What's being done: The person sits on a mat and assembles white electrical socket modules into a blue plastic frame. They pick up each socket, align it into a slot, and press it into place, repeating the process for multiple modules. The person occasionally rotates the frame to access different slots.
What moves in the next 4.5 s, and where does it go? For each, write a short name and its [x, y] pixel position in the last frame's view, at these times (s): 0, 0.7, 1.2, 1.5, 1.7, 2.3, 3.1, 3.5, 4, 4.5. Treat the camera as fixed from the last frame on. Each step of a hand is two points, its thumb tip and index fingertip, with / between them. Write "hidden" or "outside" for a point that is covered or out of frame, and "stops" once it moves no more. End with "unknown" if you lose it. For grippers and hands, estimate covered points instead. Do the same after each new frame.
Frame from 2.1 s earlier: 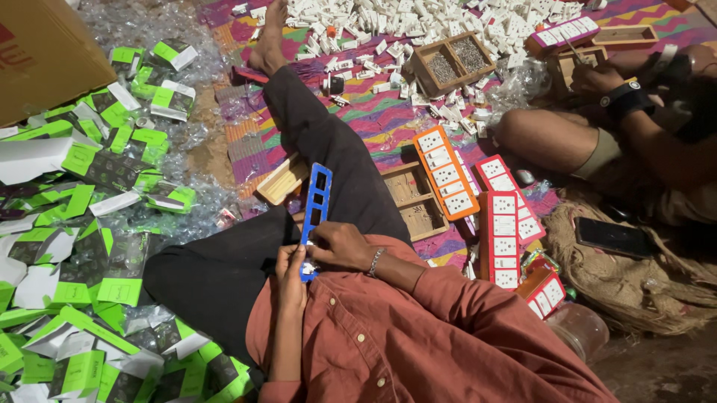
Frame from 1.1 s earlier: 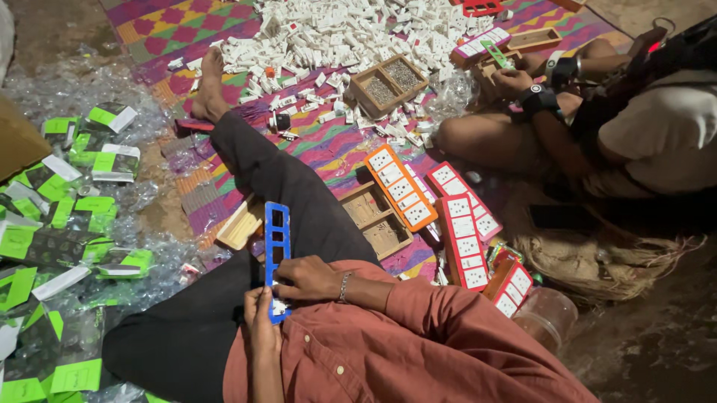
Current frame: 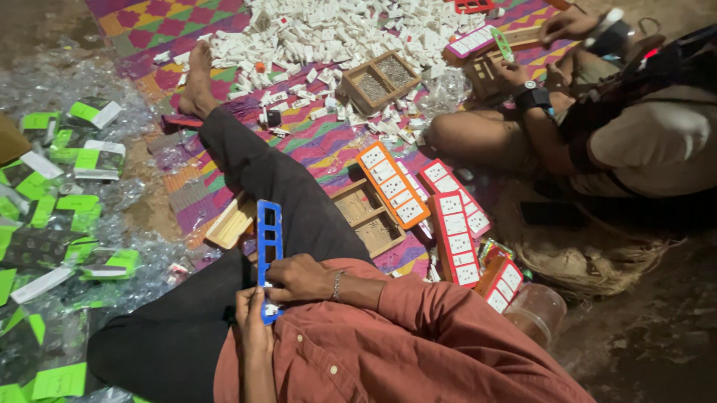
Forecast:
blue plastic socket frame: [270, 260] [272, 259] [272, 258] [273, 258] [272, 259] [278, 261] [283, 253] [272, 257] [275, 257] [315, 265]
white switch module: hidden hidden hidden hidden hidden hidden hidden hidden [403, 271] [317, 277]
left hand: [257, 289]/[259, 290] [260, 287]/[262, 287] [260, 288]/[261, 289] [262, 289]/[263, 289] [261, 290]/[263, 291] [277, 309]/[274, 284] [297, 299]/[257, 274] [293, 304]/[250, 283] [294, 304]/[253, 282] [315, 316]/[291, 275]
right hand: [270, 293]/[272, 280] [267, 291]/[278, 282] [269, 288]/[273, 279] [268, 285]/[274, 278] [269, 291]/[274, 278] [281, 290]/[282, 286] [376, 242]/[369, 234] [416, 262]/[416, 252] [418, 280]/[415, 264] [326, 274]/[311, 267]

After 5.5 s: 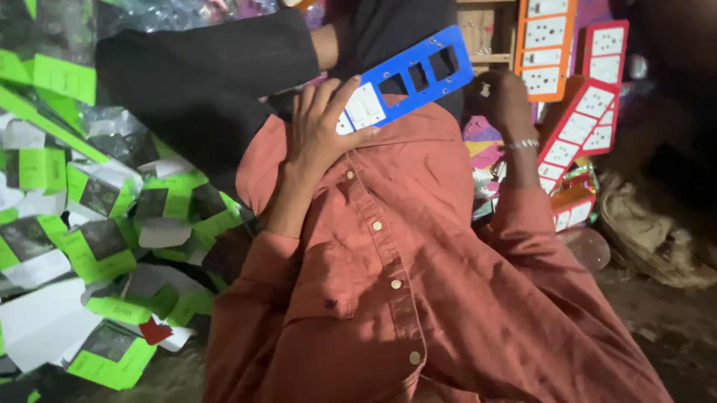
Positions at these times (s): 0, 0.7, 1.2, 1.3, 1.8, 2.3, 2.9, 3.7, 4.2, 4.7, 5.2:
right hand: [473, 93]/[479, 80] [468, 80]/[474, 72] [453, 84]/[465, 84] [457, 82]/[467, 82] [490, 84]/[493, 79] [428, 72]/[422, 73] [418, 70]/[421, 73] [380, 87]/[381, 83] [386, 86]/[383, 77] [368, 90]/[374, 74] [364, 93]/[367, 70]

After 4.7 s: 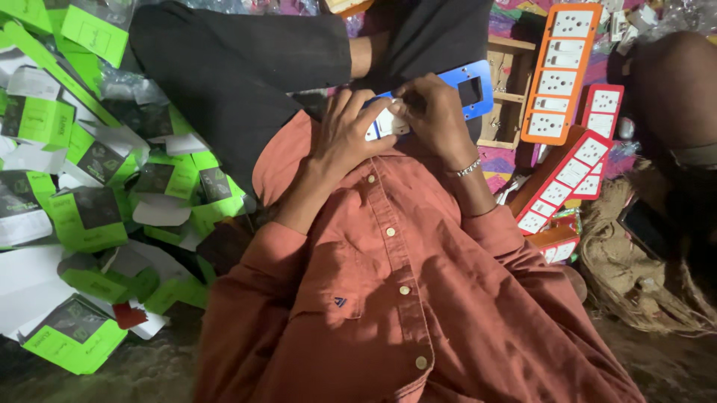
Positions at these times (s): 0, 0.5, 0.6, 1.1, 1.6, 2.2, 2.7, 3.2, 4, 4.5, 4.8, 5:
blue plastic socket frame: [426, 103] [426, 102] [426, 103] [424, 102] [423, 104] [423, 101] [415, 106] [415, 109] stops
white switch module: [397, 118] [394, 117] [395, 117] [392, 117] [393, 118] [391, 114] [384, 118] [385, 122] stops
left hand: [391, 139]/[388, 102] [384, 137]/[380, 97] [384, 136]/[380, 97] [387, 136]/[383, 95] [389, 133]/[383, 91] [390, 131]/[381, 87] [379, 119]/[375, 96] [378, 114]/[376, 106] stops
right hand: [393, 105]/[402, 91] [389, 107]/[396, 86] [389, 108]/[401, 81] [389, 105]/[399, 85] [392, 110]/[400, 86] [389, 104]/[396, 88] [384, 111]/[392, 86] [386, 122]/[392, 94] [389, 121]/[396, 98] [391, 125]/[397, 102] [389, 122]/[391, 101] [387, 124]/[390, 103]

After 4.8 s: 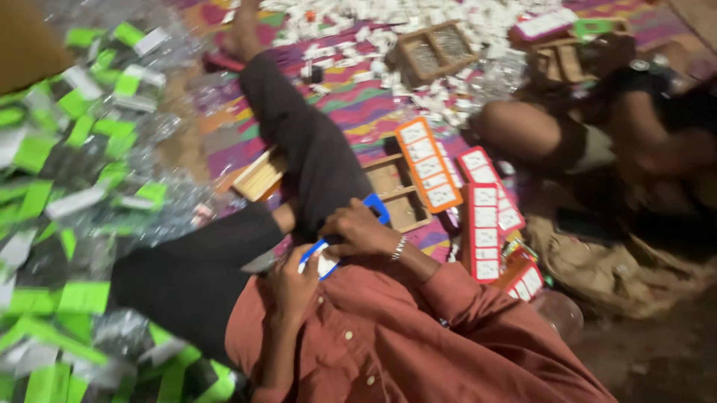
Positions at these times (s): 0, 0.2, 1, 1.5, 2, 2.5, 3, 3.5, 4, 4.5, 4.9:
left hand: [316, 250]/[311, 247] [314, 251]/[309, 246] [316, 252]/[312, 248] [321, 260]/[316, 250] [324, 261]/[319, 250] [319, 260]/[315, 250] [317, 262]/[311, 250] [316, 262]/[307, 250] [317, 262]/[308, 250] [316, 260]/[311, 248] [337, 272]/[320, 243]

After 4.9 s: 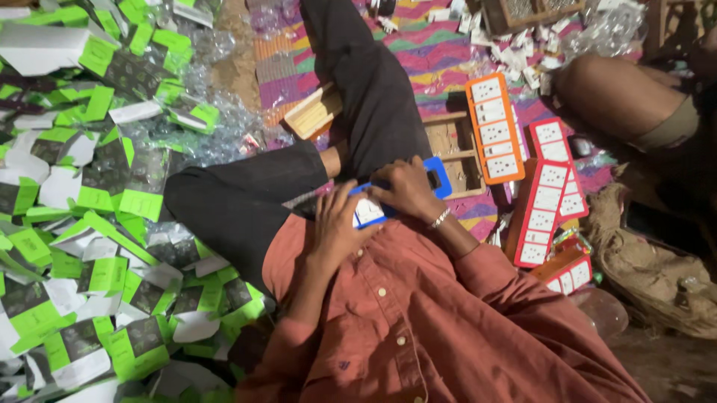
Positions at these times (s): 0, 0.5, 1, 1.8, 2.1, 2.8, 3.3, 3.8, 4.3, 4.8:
blue plastic socket frame: [394, 194] [402, 194] [400, 194] [319, 159] [314, 158] [307, 156] [316, 156] [326, 155] [327, 155] [320, 160]
white switch module: [373, 208] [375, 207] [371, 206] [324, 183] [323, 180] [319, 178] [324, 178] [333, 179] [332, 178] [326, 179]
left hand: [378, 226]/[365, 194] [375, 230]/[367, 192] [378, 232]/[362, 190] [319, 183]/[325, 176] [310, 180]/[326, 173] [301, 179]/[328, 172] [301, 176]/[337, 169] [314, 179]/[335, 173] [317, 178]/[333, 174] [310, 176]/[329, 171]
right hand: [369, 191]/[375, 181] [477, 184]/[473, 181] [455, 135]/[454, 133] [422, 129]/[446, 127] [438, 112]/[446, 114] [433, 125]/[441, 127] [373, 154]/[375, 154] [347, 173]/[349, 173] [347, 178]/[346, 171] [343, 180]/[340, 173]

